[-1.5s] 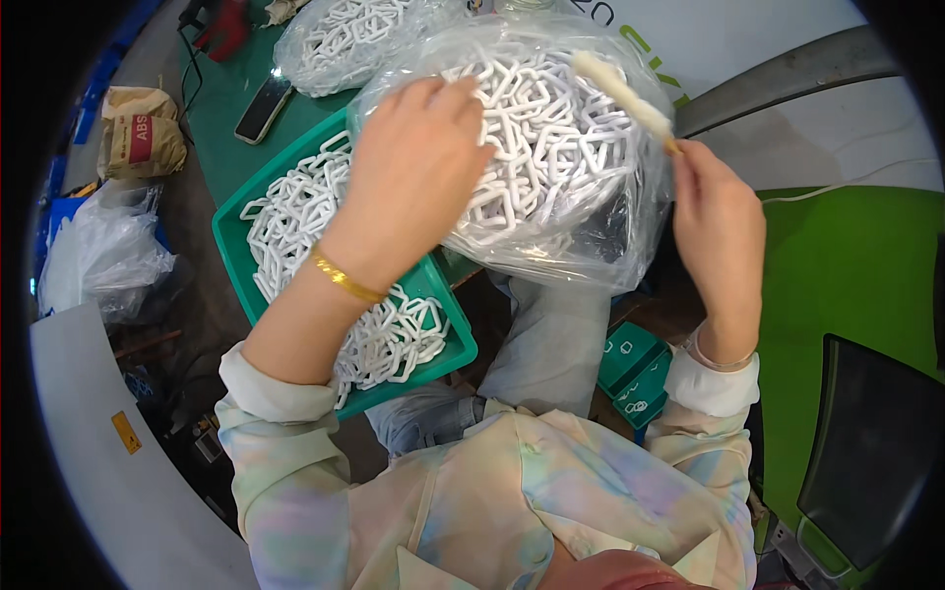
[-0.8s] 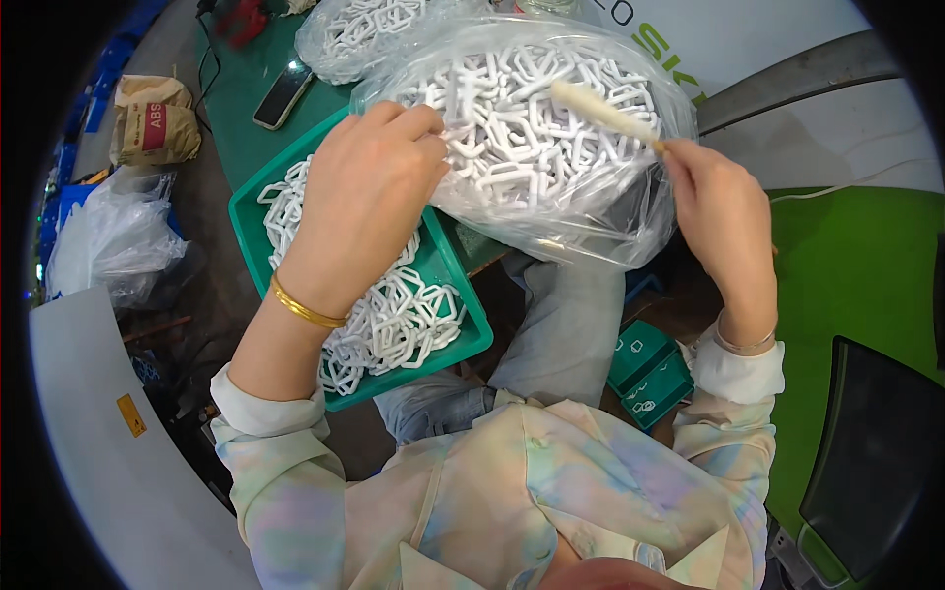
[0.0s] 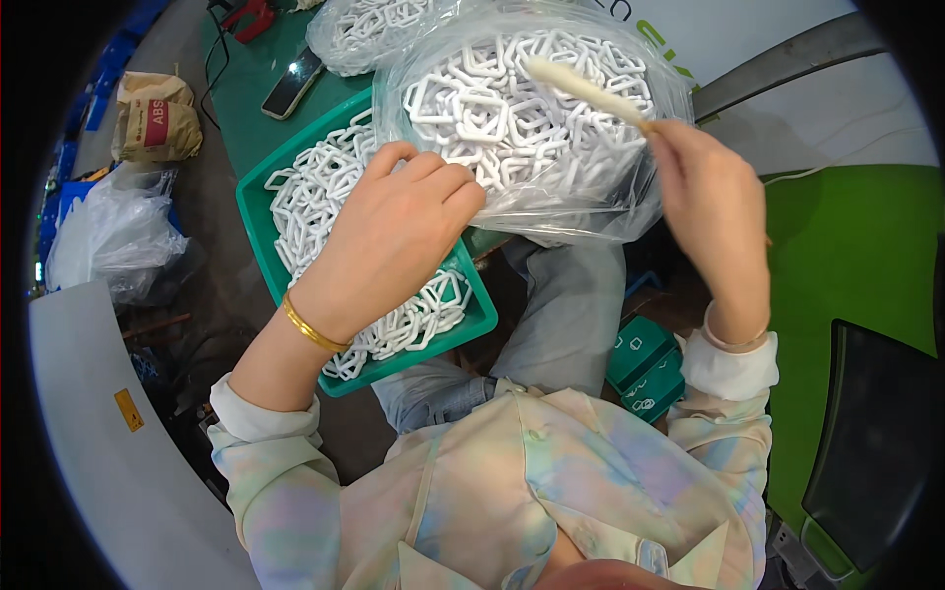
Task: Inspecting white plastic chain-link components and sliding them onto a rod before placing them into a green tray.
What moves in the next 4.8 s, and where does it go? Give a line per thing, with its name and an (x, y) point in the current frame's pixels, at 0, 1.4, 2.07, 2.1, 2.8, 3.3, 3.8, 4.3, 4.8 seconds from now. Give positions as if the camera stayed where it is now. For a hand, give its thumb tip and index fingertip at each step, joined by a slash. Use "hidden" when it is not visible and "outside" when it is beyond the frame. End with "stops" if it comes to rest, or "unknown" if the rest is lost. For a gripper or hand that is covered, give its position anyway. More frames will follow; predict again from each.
cream cloth-wrapped rod: (594, 94) (681, 128) (568, 236) (565, 236) (550, 234) (551, 245) (400, 287) (465, 223) (435, 259)
bunch of white plastic links: hidden hidden hidden hidden (439, 267) (430, 253) (403, 261) (439, 292) (432, 297)
left hand: (452, 216)/(463, 207) (379, 271)/(377, 246) (406, 320)/(416, 298) (419, 336)/(431, 313) (439, 269)/(449, 261) (428, 263)/(427, 249) (391, 277)/(399, 251) (429, 289)/(438, 267) (424, 284)/(436, 270)
right hand: (662, 144)/(661, 134) (735, 194)/(730, 182) (601, 299)/(582, 281) (600, 298)/(581, 281) (585, 299)/(567, 281) (585, 306)/(569, 286) (457, 335)/(450, 326) (451, 324)/(464, 302) (503, 307)/(491, 308)

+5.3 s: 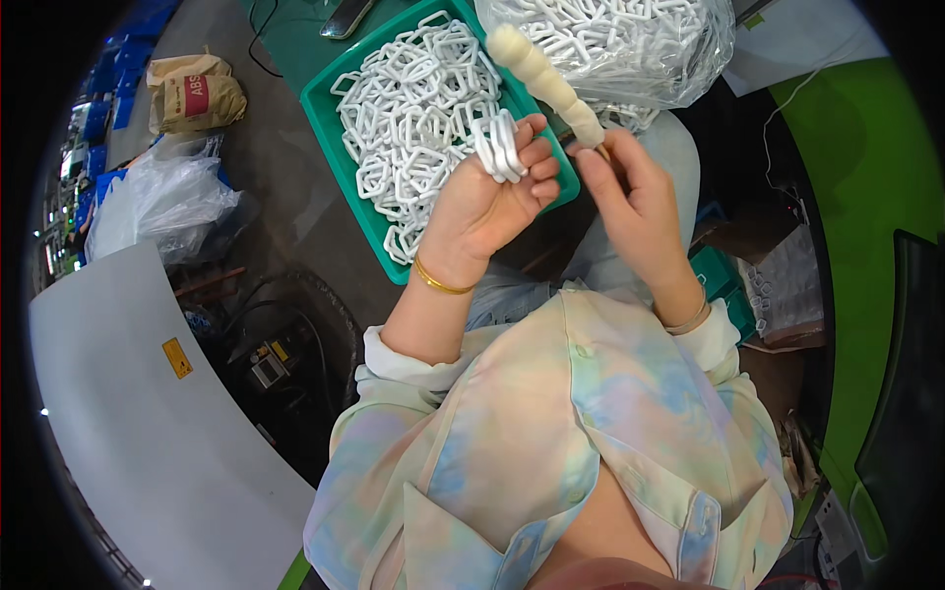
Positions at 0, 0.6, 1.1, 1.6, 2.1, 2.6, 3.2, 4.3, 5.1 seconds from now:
cream cloth-wrapped rod: (551, 87) (468, 107) (546, 92) (464, 191) (534, 90) (715, 64) (714, 81) (715, 95) (665, 109)
bunch of white plastic links: (499, 147) (502, 131) (471, 122) (455, 115) (450, 102) outside hidden hidden hidden
left hand: (517, 127)/(539, 126) (504, 122)/(536, 104) (467, 117)/(489, 78) (451, 108)/(476, 69) (464, 81)/(489, 38) outside outside outside (466, 117)/(477, 114)
right hand: (577, 159)/(572, 159) (512, 185)/(525, 145) (586, 149)/(578, 159) (546, 209)/(544, 212) (599, 148)/(583, 155) (719, 126)/(695, 123) (720, 137)/(698, 138) (723, 154)/(700, 150) (673, 171)/(656, 168)

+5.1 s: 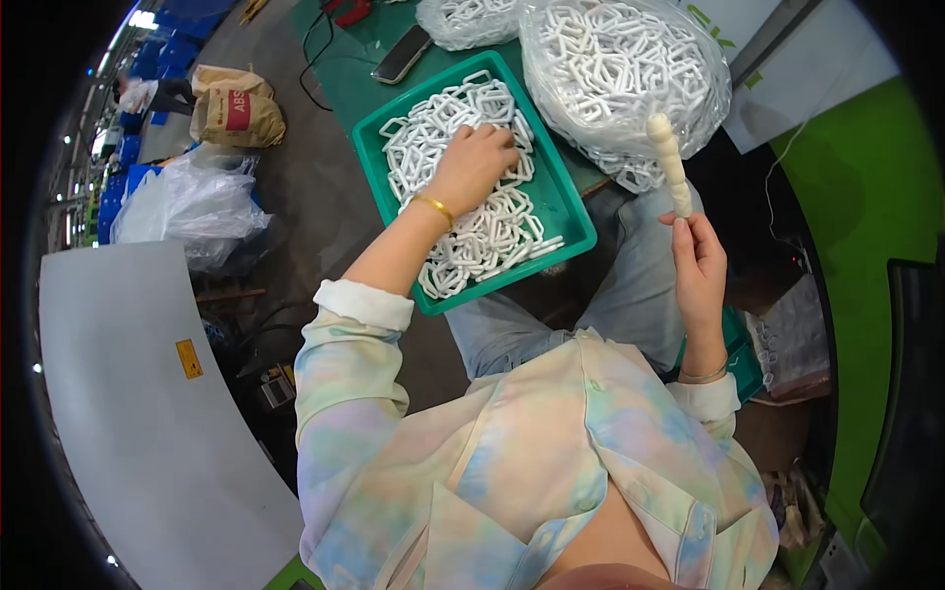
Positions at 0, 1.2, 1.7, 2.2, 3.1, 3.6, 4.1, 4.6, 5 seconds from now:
cream cloth-wrapped rod: (672, 167) (651, 163) (533, 172) (575, 134) (540, 153) (615, 121) (598, 122) (531, 198) (632, 129)
bunch of white plastic links: hidden (516, 170) (526, 170) (565, 193) (554, 210) (548, 192) (549, 192) (536, 186) (524, 166)
left hand: (501, 168)/(511, 166) (502, 167)/(510, 157) (508, 174)/(517, 147) (560, 194)/(566, 173) (565, 186)/(580, 177) (553, 178)/(573, 151) (548, 184)/(563, 159) (527, 168)/(546, 138) (523, 152)/(538, 120)
right hand: (678, 221)/(663, 219) (661, 217)/(649, 219) (578, 223)/(564, 223) (577, 215)/(587, 202) (566, 219)/(568, 203) (599, 196)/(620, 173) (602, 188)/(606, 184) (585, 233)/(582, 240) (656, 185)/(646, 192)

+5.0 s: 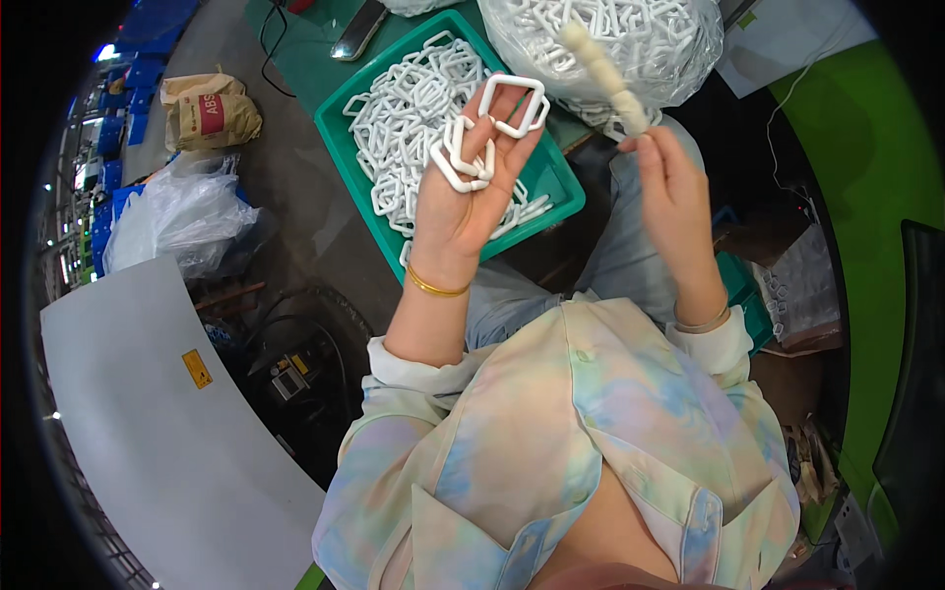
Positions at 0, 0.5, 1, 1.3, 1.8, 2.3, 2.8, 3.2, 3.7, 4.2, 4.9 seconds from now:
cream cloth-wrapped rod: (608, 78) (700, 97) (667, 96) (653, 101) (637, 101) (629, 110) (503, 111) (546, 91) (517, 97) (493, 96) (523, 106)
bunch of white plastic links: (487, 133) outside hidden hidden hidden hidden hidden hidden hidden hidden hidden
bunch of white plastic links: hidden hidden hidden (506, 199) (511, 180) (494, 154) (500, 178) (509, 174) (507, 175) (492, 179) (478, 162)
left hand: (483, 117)/(498, 79) outside (490, 194)/(517, 174) (501, 207)/(510, 188) (506, 170)/(508, 159) (491, 153)/(489, 140) (497, 157)/(512, 145) (496, 163)/(515, 132) (496, 159)/(523, 130) (482, 161)/(500, 133) (477, 158)/(479, 137)
right hand: (642, 139)/(632, 146) (715, 155)/(693, 157) (689, 153)/(668, 158) (675, 161)/(655, 163) (661, 160)/(641, 165) (657, 168)/(641, 174) (529, 189)/(535, 174) (549, 171)/(551, 165) (536, 178)/(542, 168) (512, 184)/(525, 176) (561, 164)/(547, 161)

